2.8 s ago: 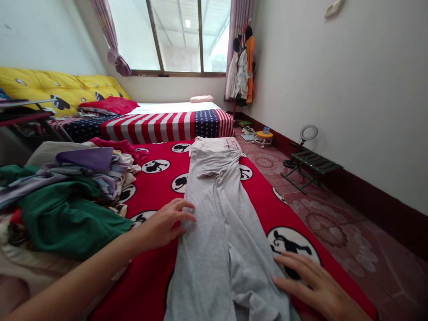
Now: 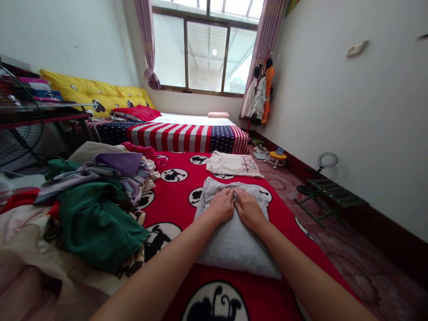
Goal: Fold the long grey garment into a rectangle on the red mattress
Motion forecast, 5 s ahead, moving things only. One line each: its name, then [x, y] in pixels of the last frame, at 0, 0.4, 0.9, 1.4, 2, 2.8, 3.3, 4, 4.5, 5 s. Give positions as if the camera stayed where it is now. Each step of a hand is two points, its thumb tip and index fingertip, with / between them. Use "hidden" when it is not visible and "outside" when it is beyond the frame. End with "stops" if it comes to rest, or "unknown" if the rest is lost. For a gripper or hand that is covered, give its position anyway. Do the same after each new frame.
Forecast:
right hand: [238, 202]/[235, 190] [238, 196]/[250, 188] [244, 197]/[256, 190] [238, 201]/[238, 191] [235, 204]/[241, 193] [231, 218]/[234, 199] [241, 278]/[241, 238] [270, 203]/[265, 201] [264, 198]/[261, 199] [261, 191]/[259, 191]

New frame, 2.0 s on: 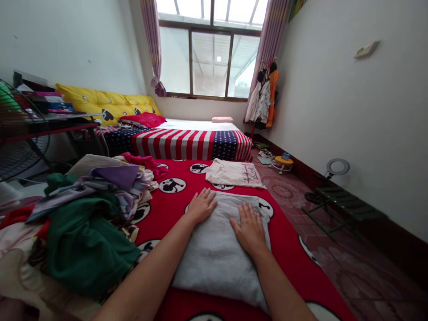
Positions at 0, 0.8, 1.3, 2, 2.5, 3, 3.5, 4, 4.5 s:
left hand: [217, 203]/[217, 194] [215, 278]/[214, 233] outside/[229, 261] outside/[270, 307] outside/[270, 306] outside/[263, 277] outside/[263, 282] [228, 266]/[232, 254] [191, 234]/[188, 240]
right hand: [233, 219]/[240, 206] [228, 236]/[232, 214] [234, 312]/[236, 263] [270, 221]/[265, 218] [264, 214]/[261, 214] [261, 206]/[259, 205] [268, 206]/[266, 207] [245, 249]/[242, 227] [210, 229]/[205, 218]

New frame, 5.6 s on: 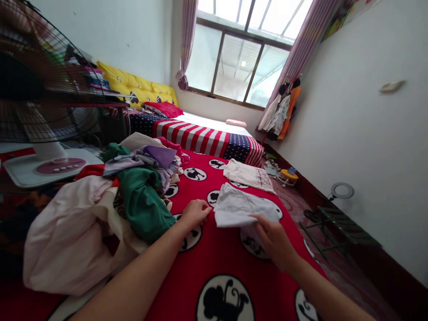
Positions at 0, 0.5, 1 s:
long light grey garment: [242, 209] [245, 219] [248, 227]
left hand: [211, 209]/[210, 214] [190, 184]/[197, 186] [198, 187]/[199, 184]

